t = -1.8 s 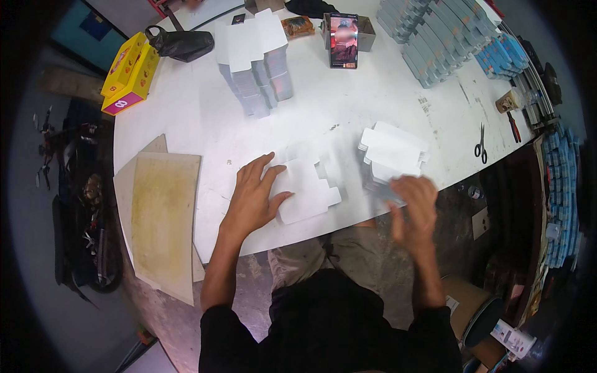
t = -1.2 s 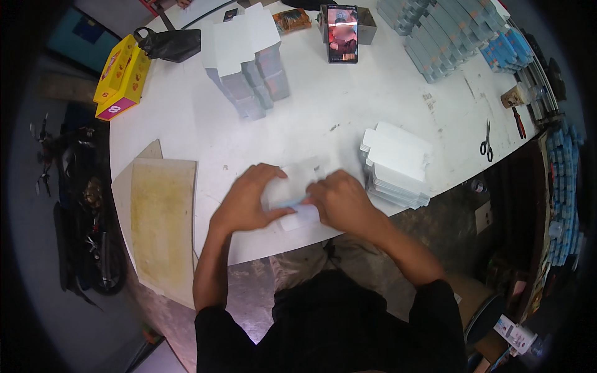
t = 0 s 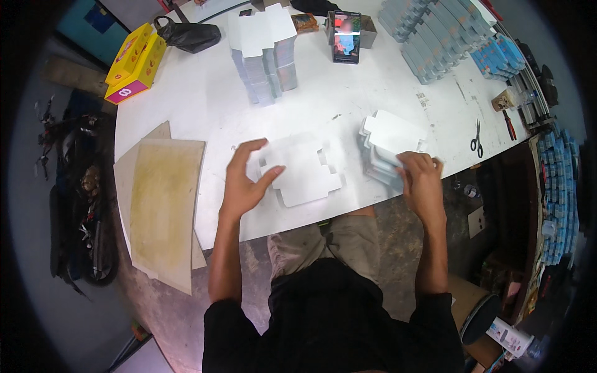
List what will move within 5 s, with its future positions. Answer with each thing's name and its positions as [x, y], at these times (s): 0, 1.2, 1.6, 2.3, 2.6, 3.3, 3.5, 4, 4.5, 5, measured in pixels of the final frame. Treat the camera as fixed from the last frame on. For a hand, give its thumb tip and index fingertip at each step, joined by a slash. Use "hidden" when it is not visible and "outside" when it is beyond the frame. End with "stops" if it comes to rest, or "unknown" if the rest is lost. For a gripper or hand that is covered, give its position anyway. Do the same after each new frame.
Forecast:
white and blue carton blank: [301, 172] [295, 167] [296, 166] [397, 135] [397, 135] [397, 135] [397, 135] [397, 135] hidden hidden
white and blue carton blank: hidden hidden hidden [302, 177] [296, 174] [286, 169] [284, 166] [299, 176] [399, 132] [399, 132]
left hand: [280, 168]/[267, 147] [284, 174]/[267, 121] [293, 190]/[265, 131] [292, 180]/[288, 164] [290, 194]/[288, 164] [280, 178]/[267, 136] [279, 168]/[264, 127] [266, 198]/[241, 146] [287, 178]/[280, 159] [301, 202]/[295, 163]
right hand: [401, 171]/[401, 158] [304, 166]/[318, 136] [316, 189]/[301, 181] [316, 202]/[312, 188] [313, 196]/[310, 185] [297, 169]/[303, 148] [299, 160]/[304, 139] [332, 203]/[326, 190] [351, 196]/[348, 182] [321, 198]/[318, 186]

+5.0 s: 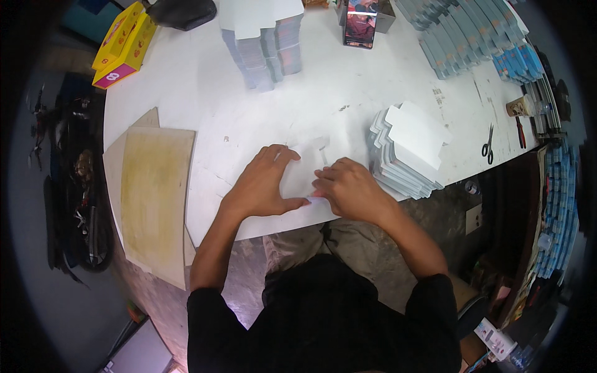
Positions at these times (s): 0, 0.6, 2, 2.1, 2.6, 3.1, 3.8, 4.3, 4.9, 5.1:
white and blue carton blank: [306, 177] [296, 165] [419, 133] [419, 133] [419, 133] [419, 133] hidden hidden hidden hidden
white and blue carton blank: hidden hidden [307, 180] [306, 181] [300, 172] [296, 170] [420, 133] stops
white and blue carton blank: hidden hidden hidden hidden hidden hidden [314, 177] [313, 190] [304, 187] [305, 188]
left hand: [301, 202]/[296, 158] [289, 175]/[280, 120] [298, 189]/[299, 159] [303, 201]/[302, 166] [295, 180]/[285, 129] [295, 181]/[281, 125] [302, 181]/[299, 157] [309, 208]/[310, 179] [295, 193]/[297, 146] [295, 194]/[286, 141]
right hand: [323, 197]/[321, 185] [306, 160]/[319, 134] [319, 211]/[315, 196] [322, 209]/[317, 197] [313, 168]/[323, 145] [310, 166]/[321, 151] [438, 178]/[434, 160] [327, 224]/[322, 210] [318, 187]/[323, 170] [315, 190]/[325, 171]

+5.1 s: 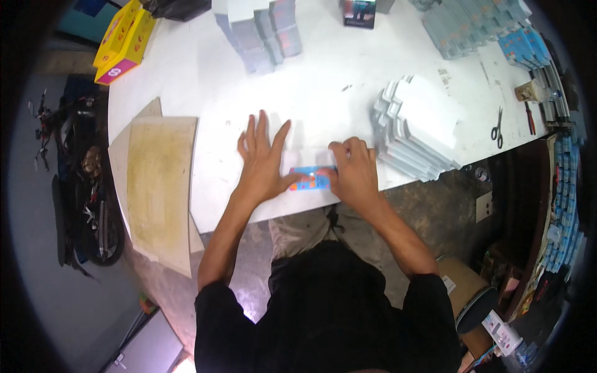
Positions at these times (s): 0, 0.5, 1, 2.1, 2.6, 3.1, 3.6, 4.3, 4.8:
stack of blue and white carton blanks: [416, 130] [416, 130] [416, 130] [327, 158] [306, 169] [318, 153] stops
white and blue carton blank: [310, 171] [315, 168] [433, 113] [327, 159] [306, 169] hidden hidden hidden hidden
left hand: [300, 177]/[289, 124] [310, 211]/[271, 145] [360, 213]/[351, 177] [302, 170]/[294, 136] [297, 190]/[279, 145] [315, 188]/[258, 117] [321, 197]/[252, 123] [321, 196]/[257, 126] [318, 191]/[259, 136]
right hand: [320, 173]/[330, 154] [341, 199]/[328, 187] [453, 152]/[455, 132] [341, 167]/[343, 142] [328, 190]/[335, 131] [326, 197]/[345, 110] [325, 197]/[349, 108] [334, 195]/[342, 117] [330, 195]/[338, 128]

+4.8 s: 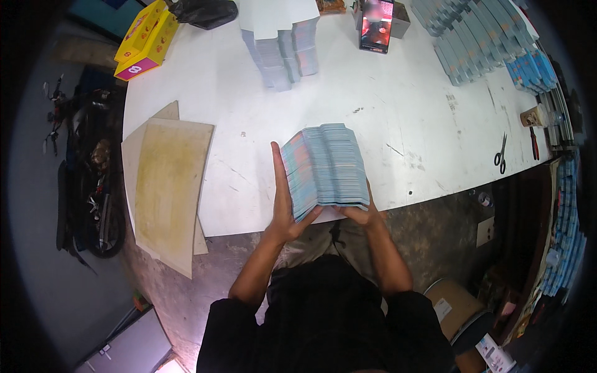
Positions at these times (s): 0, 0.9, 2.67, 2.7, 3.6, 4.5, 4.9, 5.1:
stack of blue and white carton blanks: [325, 170] [330, 179] [315, 156] [318, 152] [319, 145] stops
left hand: [324, 206]/[273, 149] [316, 209]/[297, 155] [299, 158]/[297, 132] [299, 156]/[297, 131] [302, 150]/[292, 123] stops
right hand: [335, 210]/[347, 147] [342, 209]/[342, 150] [336, 165]/[332, 110] [336, 163]/[333, 108] [322, 199]/[333, 177] [318, 201]/[334, 179] stops

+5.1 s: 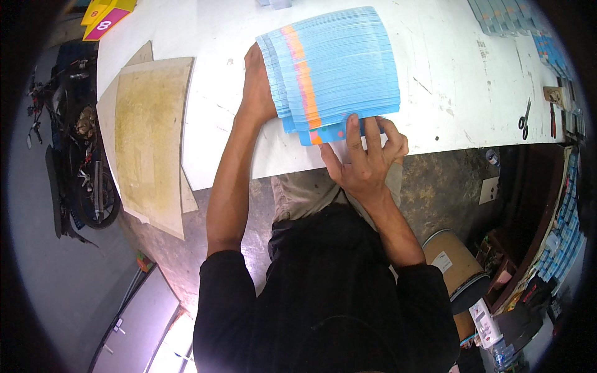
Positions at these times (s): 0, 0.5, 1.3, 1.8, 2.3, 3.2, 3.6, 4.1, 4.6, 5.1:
right hand: [325, 144]/[344, 112] [326, 140]/[350, 111] [325, 138]/[349, 109] [323, 139]/[348, 108] [320, 137]/[344, 103] [317, 138]/[344, 105] [318, 134]/[337, 101] [316, 138]/[340, 104] [317, 132]/[337, 99] [323, 134]/[342, 103]

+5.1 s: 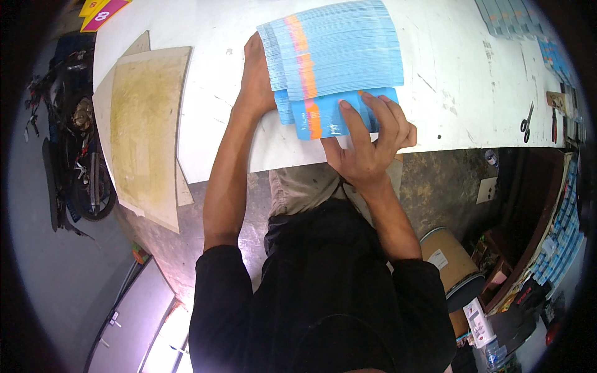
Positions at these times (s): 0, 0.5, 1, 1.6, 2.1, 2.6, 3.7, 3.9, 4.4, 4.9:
small bundle of carton blanks: hidden hidden hidden [334, 114] [435, 131] [458, 124] stops
right hand: [324, 129]/[345, 98] [325, 123]/[342, 91] [325, 120]/[344, 88] [347, 125]/[339, 95] [445, 141]/[444, 107] [455, 105]/[470, 83] [329, 128]/[348, 95] [333, 129]/[355, 102] [327, 122]/[345, 93] [327, 124]/[344, 98]

